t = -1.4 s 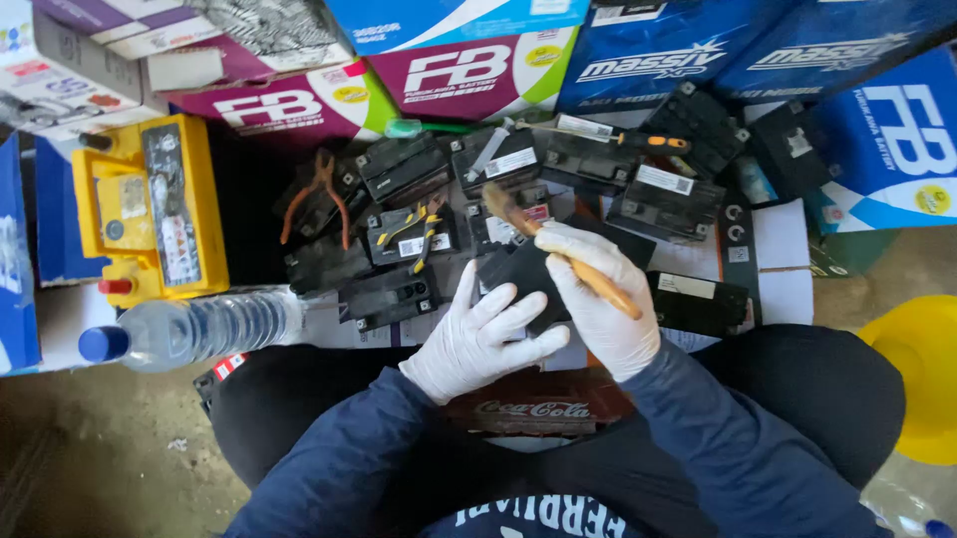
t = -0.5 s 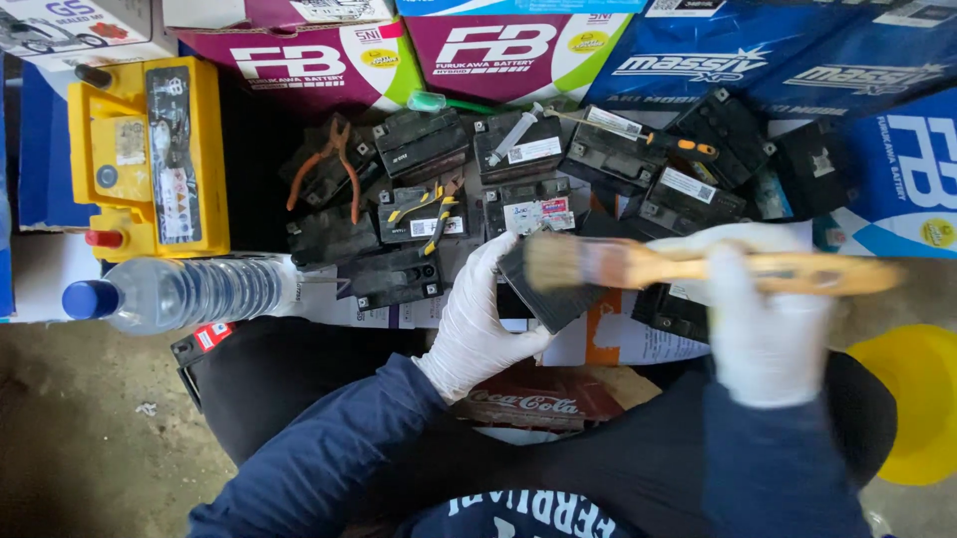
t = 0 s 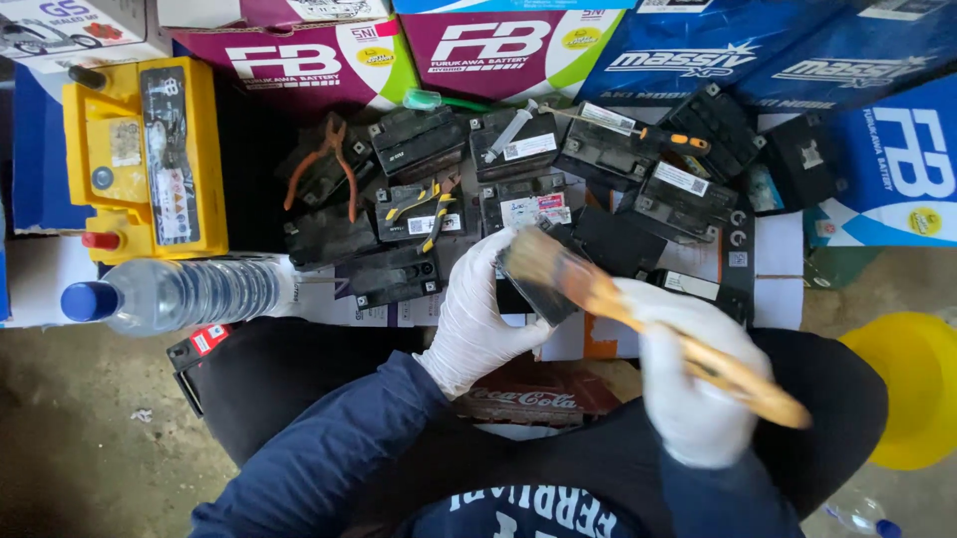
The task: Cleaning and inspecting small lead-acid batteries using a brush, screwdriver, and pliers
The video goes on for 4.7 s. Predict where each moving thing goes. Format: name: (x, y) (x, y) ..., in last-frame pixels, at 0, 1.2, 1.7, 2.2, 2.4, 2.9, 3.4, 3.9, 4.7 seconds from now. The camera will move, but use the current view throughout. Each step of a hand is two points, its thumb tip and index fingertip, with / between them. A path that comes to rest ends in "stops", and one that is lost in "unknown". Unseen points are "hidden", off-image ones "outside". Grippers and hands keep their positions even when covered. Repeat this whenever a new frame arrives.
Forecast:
wooden-handled paintbrush: (646, 321) (731, 360) (665, 307) (719, 297) (670, 297) (706, 285) (686, 289) (621, 290) (647, 304)
left hand: (553, 309)/(517, 235) (546, 308)/(519, 222) (526, 340)/(537, 237) (537, 352)/(519, 210) (511, 343)/(505, 212) (512, 343)/(501, 208) (524, 354)/(510, 222) stops
right hand: (655, 322)/(640, 320) (772, 376)/(753, 366) (678, 300)/(690, 296) (746, 295)/(724, 288) (691, 284)/(670, 280) (731, 276)/(713, 270) (709, 282)/(704, 272) (624, 271)/(620, 269) (649, 284)/(659, 269)

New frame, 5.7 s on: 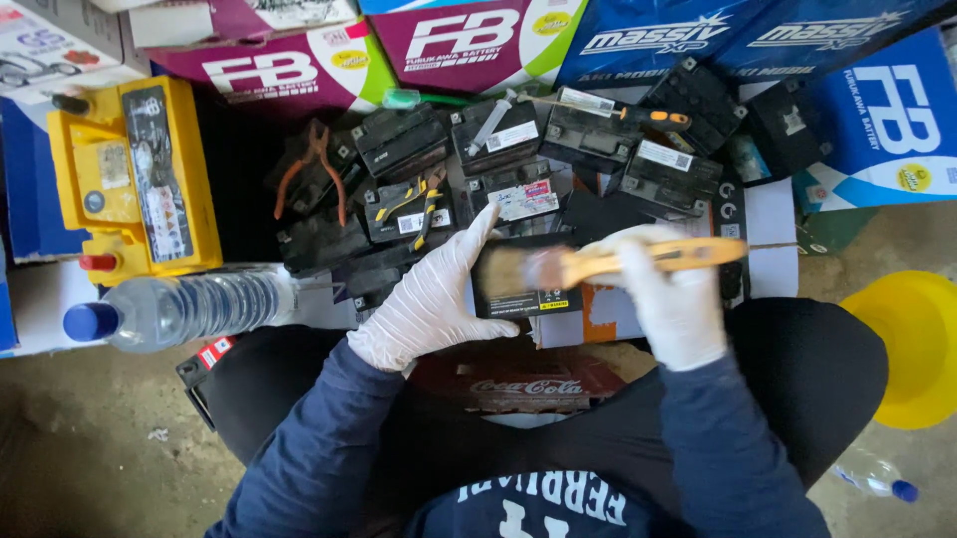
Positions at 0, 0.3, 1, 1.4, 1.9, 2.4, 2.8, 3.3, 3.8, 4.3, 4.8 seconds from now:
wooden-handled paintbrush: (606, 263) (676, 248) (628, 249) (711, 233) (874, 213) (851, 124) (785, 122) (776, 115) stops
small black battery with yellow-striped label: (526, 278) (527, 278) (531, 278) (530, 278) (532, 280) (531, 277) (527, 278) (527, 278) (529, 284) (550, 267) (537, 271)
left hand: (513, 344)/(493, 200) (518, 338)/(493, 200) (516, 346)/(493, 194) (519, 345)/(497, 200) (524, 340)/(501, 201) (514, 300)/(492, 197) (507, 278)/(478, 208) (501, 268)/(476, 224) (508, 287)/(470, 211) (520, 318)/(485, 192) (513, 320)/(500, 197)
right hand: (621, 241)/(628, 234) (702, 227)/(691, 225) (620, 229)/(619, 227) (705, 213)/(712, 208) (877, 201)/(866, 192) (899, 120)/(877, 116) (821, 127)/(804, 122) (808, 143)/(781, 150) (578, 282)/(582, 230) (565, 316)/(570, 229) (557, 312)/(566, 230)

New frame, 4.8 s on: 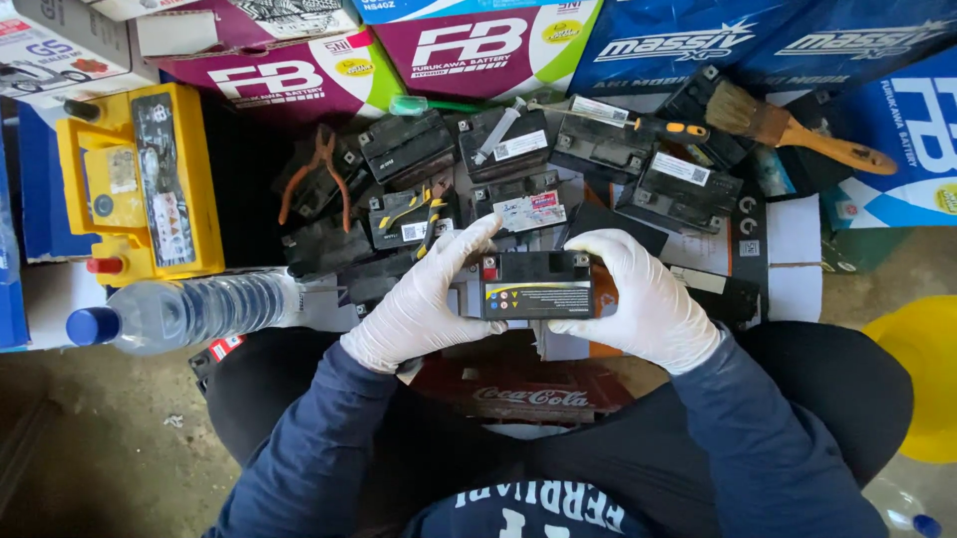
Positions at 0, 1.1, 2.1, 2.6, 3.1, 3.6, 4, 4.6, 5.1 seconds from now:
black and orange screwdriver: (639, 124) (639, 124) (685, 117) (809, 241) (768, 278) (749, 315) (736, 339) (720, 385) (677, 414)
left hand: (509, 335)/(498, 210) (519, 349)/(521, 247) (493, 297)/(522, 248) (499, 306)/(521, 250) (518, 340)/(526, 249) stops
right hand: (556, 328)/(567, 244) (579, 342)/(576, 235) (716, 146)/(738, 112) (910, 215)/(928, 166) (833, 265)/(878, 205) (809, 313)/(859, 271) (796, 353)/(855, 312) (743, 408)/(811, 394) (673, 432)/(722, 411)

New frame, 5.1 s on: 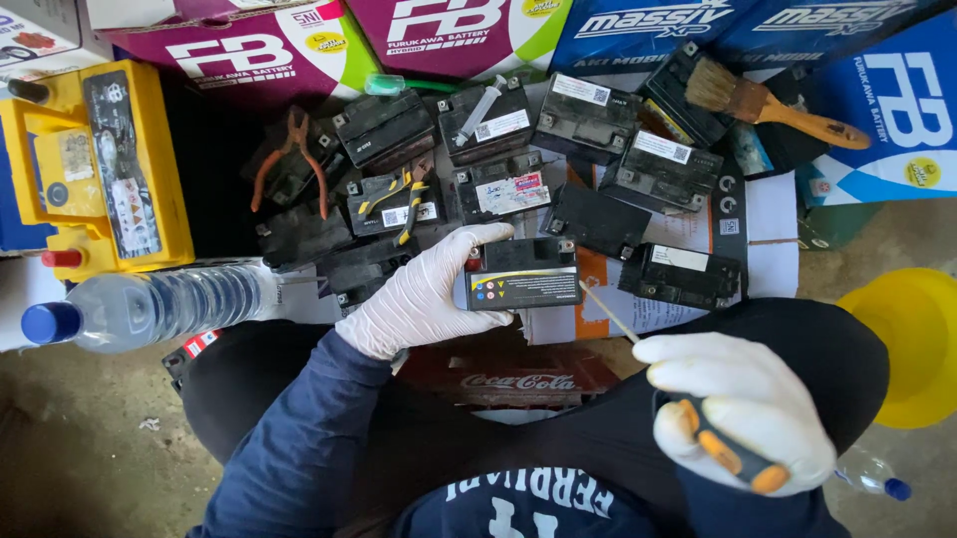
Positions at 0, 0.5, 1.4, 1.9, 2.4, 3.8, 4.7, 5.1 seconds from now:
small black battery with yellow-striped label: (522, 275) (521, 274) (522, 274) (521, 275) (525, 274) (502, 251) (526, 278) (524, 275)
black and orange screwdriver: (668, 386) (633, 407) (716, 382) (728, 357) (703, 309) (574, 245) (563, 232) (680, 220)
left hand: (505, 320)/(509, 231) (502, 321)/(508, 230) (502, 321)/(508, 233) (504, 322)/(509, 234) (505, 324)/(510, 231) (517, 301)/(458, 224) (527, 375)/(483, 212) (532, 338)/(488, 215)
right hand: (664, 405)/(712, 381) (636, 439)/(690, 435) (764, 390)/(799, 398) (922, 431)/(783, 355) (882, 341)/(802, 299) (541, 249)/(552, 212) (522, 237)/(513, 211) (653, 201)/(640, 170)

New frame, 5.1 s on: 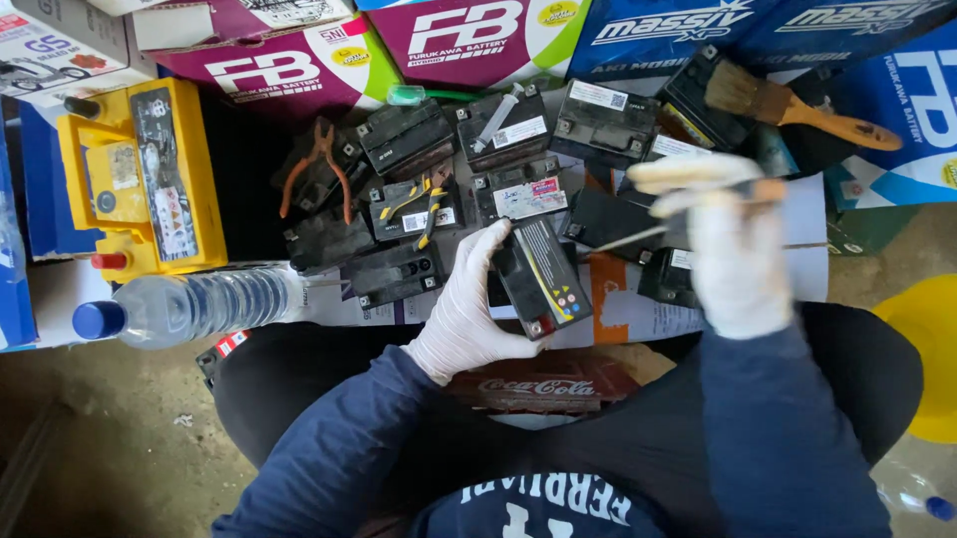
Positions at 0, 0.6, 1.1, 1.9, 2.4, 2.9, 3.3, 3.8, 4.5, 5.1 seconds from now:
small black battery with yellow-striped label: (538, 276) (523, 251) (521, 251) (520, 251) (521, 256) (522, 265) (523, 265) (526, 267) (527, 266) (523, 274)
black and orange screwdriver: (691, 220) (757, 240) (736, 232) (743, 249) (723, 281) (686, 378) (662, 390) (597, 319) (621, 275) (606, 259)
left hand: (547, 339)/(503, 218) (538, 309)/(477, 204) (538, 311)/(477, 204) (537, 312)/(476, 204) (537, 316)/(477, 207) (539, 319)/(479, 218) (542, 320)/(479, 220) (543, 321)/(478, 219) (539, 343)/(472, 195) (530, 329)/(512, 213)
right hand: (666, 202)/(653, 172) (761, 231)/(776, 184) (719, 216)/(731, 198) (727, 230)/(744, 216) (685, 259)/(687, 261) (625, 356)/(620, 341) (599, 354)/(586, 328) (595, 328)/(582, 318) (604, 281)/(594, 228) (579, 254)/(568, 235)

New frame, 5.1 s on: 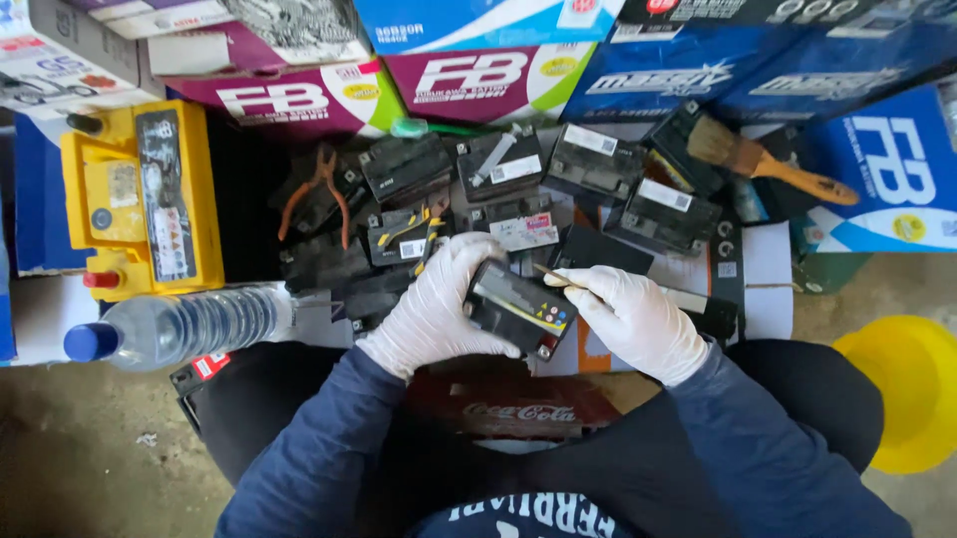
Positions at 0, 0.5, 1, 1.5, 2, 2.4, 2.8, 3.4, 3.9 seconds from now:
black and orange screwdriver: (595, 297) (634, 256) (629, 291) (614, 299) (614, 302) (618, 306) (617, 309) (622, 293) (619, 293)
left hand: (523, 362)/(509, 250) (529, 340)/(495, 263) stops
right hand: (570, 292)/(559, 273) (604, 252)/(586, 234) (602, 279)/(578, 260) (595, 295)/(572, 267) (582, 307)/(564, 278) (575, 318)/(562, 290) (570, 327)/(560, 298) (591, 290)/(571, 269) (584, 287)/(571, 270)

